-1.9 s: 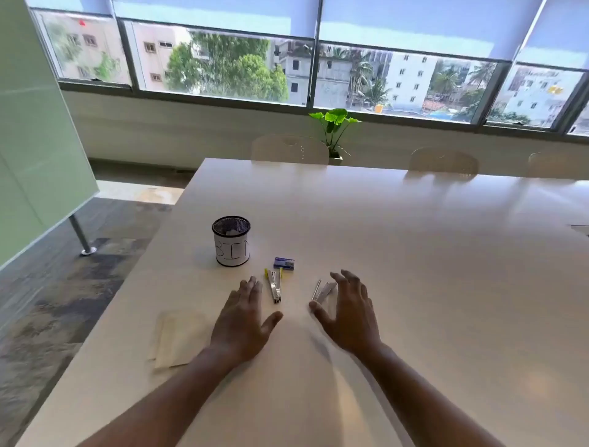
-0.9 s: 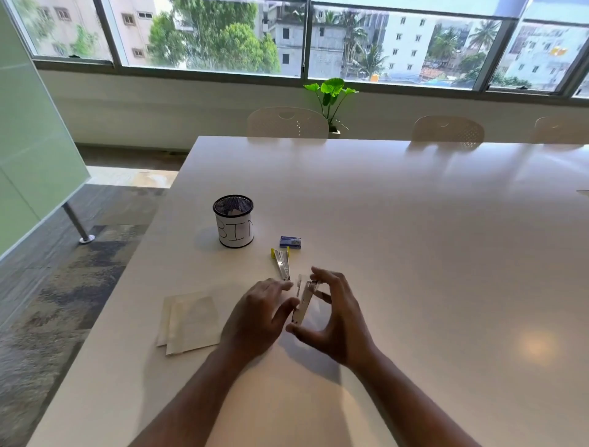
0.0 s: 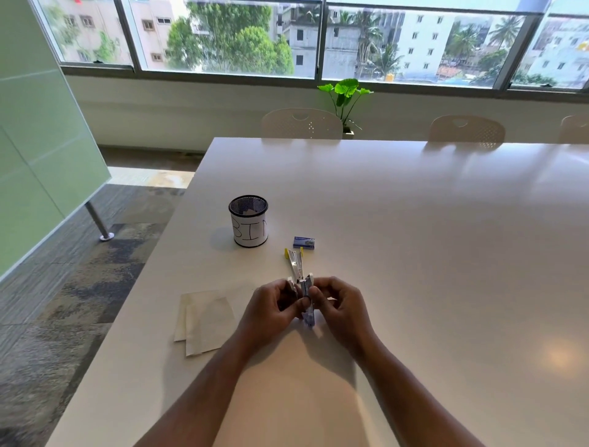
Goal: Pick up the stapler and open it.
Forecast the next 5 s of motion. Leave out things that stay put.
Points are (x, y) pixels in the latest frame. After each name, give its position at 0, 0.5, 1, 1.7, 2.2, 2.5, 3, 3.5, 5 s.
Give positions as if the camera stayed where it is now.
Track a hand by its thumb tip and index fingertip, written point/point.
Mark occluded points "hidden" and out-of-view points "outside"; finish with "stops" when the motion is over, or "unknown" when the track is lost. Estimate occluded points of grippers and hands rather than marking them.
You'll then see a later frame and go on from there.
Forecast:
silver and white stapler: (307, 300) (307, 310) (308, 308) (305, 301) (305, 303) (306, 304) (315, 299) (321, 292) (321, 306)
left hand: (311, 299)/(305, 296) (298, 290)/(299, 286) (298, 297)/(298, 293) (300, 304)/(298, 300) (300, 305)/(294, 302) (299, 305)/(296, 302) (288, 305)/(288, 291) (294, 302)/(298, 290) (304, 308)/(309, 292)
right hand: (310, 289)/(307, 282) (303, 301)/(302, 295) (302, 299)/(300, 295) (300, 305)/(303, 295) (297, 308)/(301, 295) (297, 308)/(300, 298) (331, 281)/(335, 275) (344, 286)/(358, 273) (304, 300)/(310, 302)

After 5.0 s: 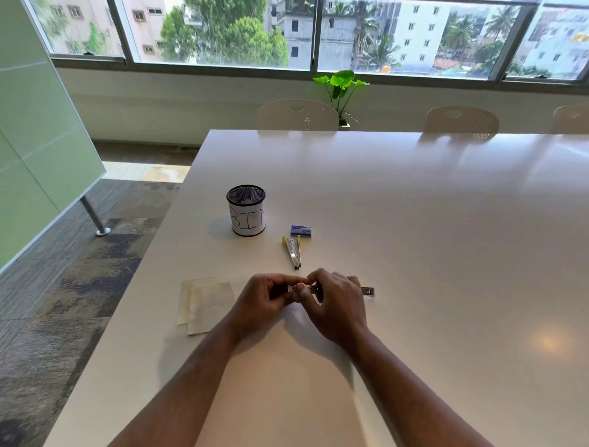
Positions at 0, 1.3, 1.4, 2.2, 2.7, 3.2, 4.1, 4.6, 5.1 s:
silver and white stapler: (318, 289) (312, 290) (310, 289) (310, 285) (318, 294) (320, 298) (322, 300) (294, 296) (305, 296)
left hand: (301, 292)/(306, 277) (292, 289)/(303, 279) (291, 288)/(301, 278) (294, 288)/(294, 275) (301, 291)/(298, 285) (303, 295)/(299, 284) (306, 301)/(300, 288) stops
right hand: (302, 284)/(308, 286) (323, 286)/(314, 292) (320, 285)/(317, 290) (319, 276)/(316, 273) (296, 285)/(309, 287) (299, 286)/(313, 291) (299, 291)/(303, 288) (296, 290)/(297, 285) (312, 288)/(313, 285)

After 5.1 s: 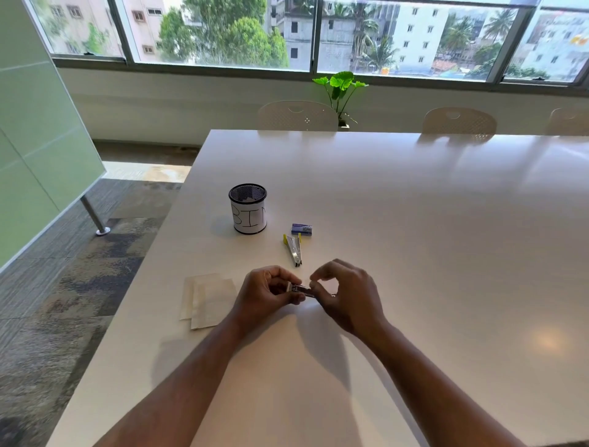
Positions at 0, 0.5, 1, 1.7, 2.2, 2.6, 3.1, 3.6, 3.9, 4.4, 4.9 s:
silver and white stapler: (306, 291) (314, 293) (309, 293) (310, 287) (302, 285) (301, 284) (302, 293) (315, 317) stops
left hand: (305, 298)/(299, 284) (302, 293)/(297, 281) (301, 294)/(298, 281) (299, 286)/(294, 270) (298, 290)/(296, 273) (295, 286)/(294, 266) (295, 284)/(297, 262) (297, 284)/(298, 264) stops
right hand: (313, 283)/(314, 280) (300, 296)/(300, 290) (301, 297)/(300, 287) (311, 294)/(310, 287) (303, 294)/(305, 287) (301, 295)/(306, 290) (301, 283)/(303, 275) (299, 281)/(295, 277) (302, 283)/(294, 276) (304, 287)/(297, 283) (295, 276)/(302, 281)

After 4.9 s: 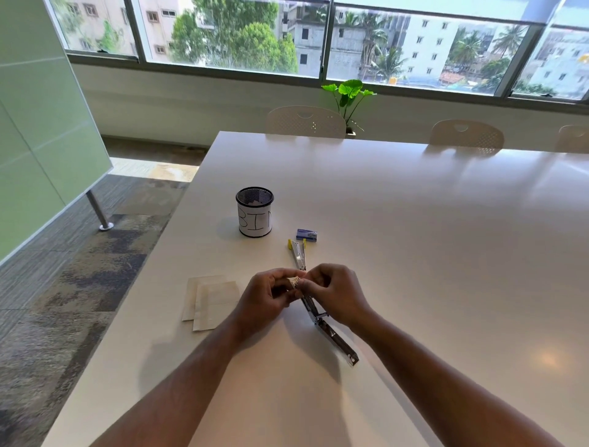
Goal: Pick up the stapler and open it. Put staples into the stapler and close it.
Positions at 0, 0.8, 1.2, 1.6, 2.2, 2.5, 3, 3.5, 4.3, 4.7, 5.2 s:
silver and white stapler: (322, 323) (324, 321) (323, 319) (322, 306) (320, 299) (321, 298) (328, 292) (319, 298) (330, 268) (349, 263) (351, 266)
left hand: (303, 290)/(305, 273) (302, 292)/(306, 274) (300, 293)/(304, 274) (295, 287)/(294, 273) (297, 300)/(295, 291) (300, 299)/(301, 287) (301, 292)/(307, 285) (299, 283)/(305, 284) (295, 275)/(290, 256) (243, 269)/(227, 246) (242, 270)/(228, 246)
right hand: (300, 282)/(307, 287) (304, 293)/(304, 287) (314, 297)/(313, 289) (319, 293)/(313, 307) (328, 309)/(325, 298) (328, 307)/(322, 294) (335, 300)/(332, 282) (332, 296)/(324, 297) (337, 278)/(341, 275) (352, 268)/(360, 270) (349, 276)/(353, 267)

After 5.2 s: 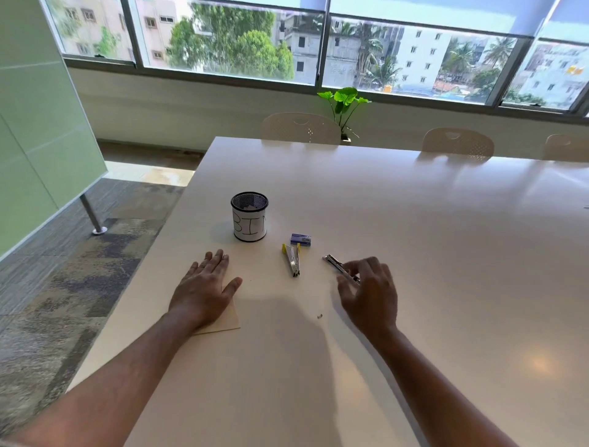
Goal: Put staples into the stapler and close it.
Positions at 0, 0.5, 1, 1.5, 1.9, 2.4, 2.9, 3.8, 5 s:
silver and white stapler: (345, 271) (350, 275) (350, 275) (350, 275) (350, 275) (350, 275) (337, 264) (321, 307) (314, 321)
left hand: (237, 274)/(223, 250) (237, 275)/(223, 250) (245, 270)/(228, 245) (243, 265)/(226, 242) (243, 265)/(226, 241) (243, 263)/(227, 241) (244, 266)/(228, 244) (289, 314)/(285, 286) (277, 281)/(280, 275)
right hand: (343, 281)/(346, 271) (317, 316)/(318, 311) (305, 298)/(307, 298) (267, 229)/(268, 223) (254, 196)/(251, 194) (288, 201)/(287, 198) (340, 260)/(353, 253) (323, 310)/(321, 306) (327, 274)/(325, 274)

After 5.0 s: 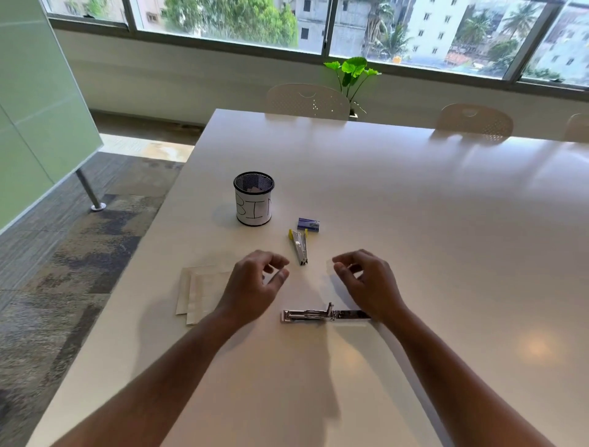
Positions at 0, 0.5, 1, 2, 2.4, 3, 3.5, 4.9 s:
small blue staple box: (308, 224) (308, 224) (300, 233) (296, 277) (302, 280) (299, 284) (303, 287) (309, 289)
left hand: (284, 271)/(287, 264) (294, 223)/(291, 215) (277, 231)/(285, 218) (276, 277)/(286, 270) (284, 285)/(282, 273) (286, 287)/(282, 275) (292, 288)/(289, 277) (305, 294)/(300, 280)
right hand: (337, 264)/(335, 264) (312, 228)/(318, 215) (307, 246)/(310, 227) (313, 291)/(314, 271) (324, 293)/(324, 271) (317, 290)/(316, 281) (325, 275)/(327, 273) (320, 296)/(323, 277)

